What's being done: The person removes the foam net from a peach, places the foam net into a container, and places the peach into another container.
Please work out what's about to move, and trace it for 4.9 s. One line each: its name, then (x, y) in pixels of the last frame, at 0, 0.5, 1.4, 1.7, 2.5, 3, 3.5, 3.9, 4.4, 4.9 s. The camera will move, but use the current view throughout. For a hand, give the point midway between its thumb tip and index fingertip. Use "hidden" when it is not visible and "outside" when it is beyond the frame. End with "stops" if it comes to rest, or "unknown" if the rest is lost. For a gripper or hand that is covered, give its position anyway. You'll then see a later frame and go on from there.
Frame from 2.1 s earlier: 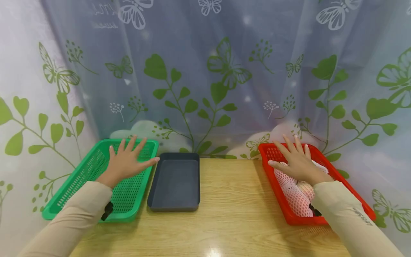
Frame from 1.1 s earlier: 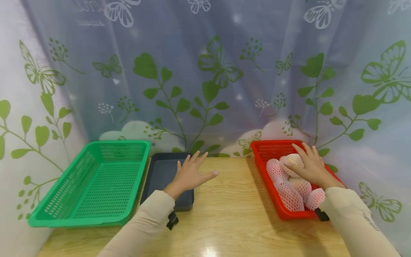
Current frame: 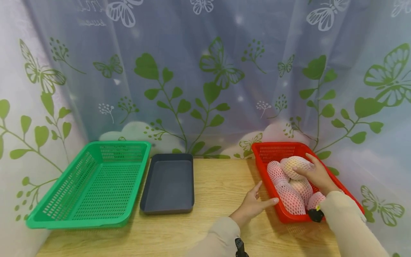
yellow-red peach: (295, 167) (295, 167) (294, 167) (293, 167) (296, 165) (292, 158) (274, 159) (262, 166) (243, 176) (229, 188)
white foam net: (297, 167) (297, 167) (294, 167) (294, 167) (297, 164) (293, 157) (276, 159) (264, 166) (245, 176) (231, 188)
left hand: (266, 186) (271, 190) (274, 196) (274, 196) (274, 196) (275, 197) (270, 195) (249, 181) (225, 173) (219, 180)
right hand: (295, 158) (294, 159) (293, 162) (291, 162) (295, 160) (290, 154) (276, 154) (263, 160) (244, 171) (231, 182)

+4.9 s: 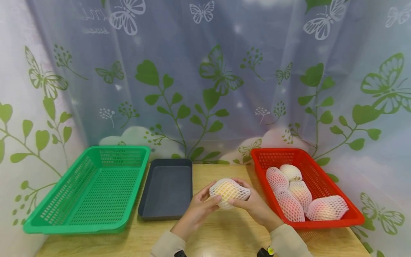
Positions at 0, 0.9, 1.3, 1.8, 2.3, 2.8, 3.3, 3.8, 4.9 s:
yellow-red peach: (227, 193) (222, 207) (222, 206) (222, 205) (220, 206) (218, 207) (215, 208) (211, 210) (210, 211)
white foam net: (229, 193) (224, 207) (224, 206) (224, 205) (221, 206) (219, 207) (216, 208) (212, 210) (211, 211)
left hand: (218, 185) (215, 201) (215, 200) (215, 199) (214, 199) (213, 199) (212, 198) (210, 197) (187, 189)
right hand: (230, 187) (225, 198) (226, 197) (227, 196) (227, 196) (227, 197) (226, 196) (226, 194) (242, 191)

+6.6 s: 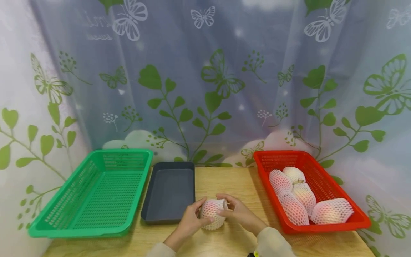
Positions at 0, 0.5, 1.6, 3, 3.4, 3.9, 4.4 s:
yellow-red peach: (213, 213) (214, 214) (218, 210) (215, 205) (213, 205) (208, 206) (202, 206)
white foam net: (214, 213) (215, 213) (218, 210) (216, 205) (215, 205) (212, 206) (207, 206)
left hand: (210, 204) (211, 206) (217, 202) (200, 200) (200, 200) (200, 200) (195, 202)

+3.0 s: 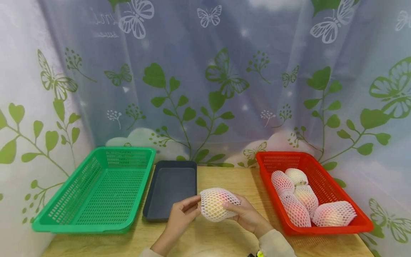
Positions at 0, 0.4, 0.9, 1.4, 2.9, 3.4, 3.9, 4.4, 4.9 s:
yellow-red peach: (217, 204) (215, 204) (210, 205) (204, 205) (131, 188) (110, 196) (112, 208) stops
white foam net: (218, 204) (217, 204) (214, 205) (209, 205) (192, 194) (179, 195) (167, 200) (165, 208) (164, 207)
left hand: (202, 199) (202, 199) (202, 199) (197, 200) (133, 185) (114, 191) (118, 200) (117, 200) (115, 197)
right hand: (220, 196) (220, 195) (218, 196) (216, 196) (204, 191) (192, 191) (181, 195) (181, 202) (179, 200)

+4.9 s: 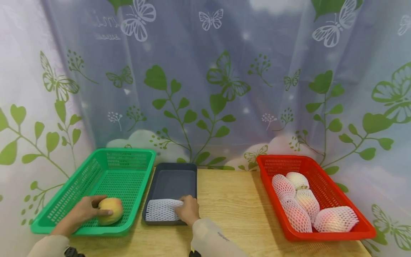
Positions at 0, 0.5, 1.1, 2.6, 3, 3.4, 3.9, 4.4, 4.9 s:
left hand: (115, 199) (115, 197) (114, 194) (169, 180) (188, 183) (206, 187) (232, 192) (255, 201) (274, 209)
right hand: (179, 202) (178, 201) (181, 195) (238, 181) (255, 181) (272, 184) (289, 190) (296, 196) (294, 199)

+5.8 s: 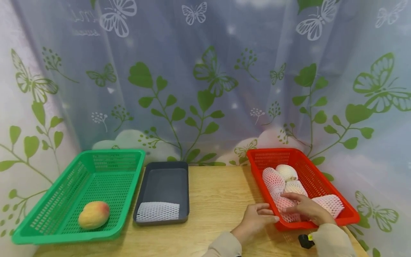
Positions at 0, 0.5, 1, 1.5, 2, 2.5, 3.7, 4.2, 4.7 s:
pink peach in foam net: (286, 207) (286, 206) (285, 205) (287, 206) (289, 205) (291, 201) (264, 191) (239, 198) (224, 199)
left hand: (271, 206) (272, 208) (273, 208) (272, 208) (273, 208) (272, 207) (246, 184) (234, 187) (221, 194)
right hand: (277, 199) (275, 200) (276, 200) (278, 198) (281, 196) (283, 190) (258, 183) (237, 190) (231, 189)

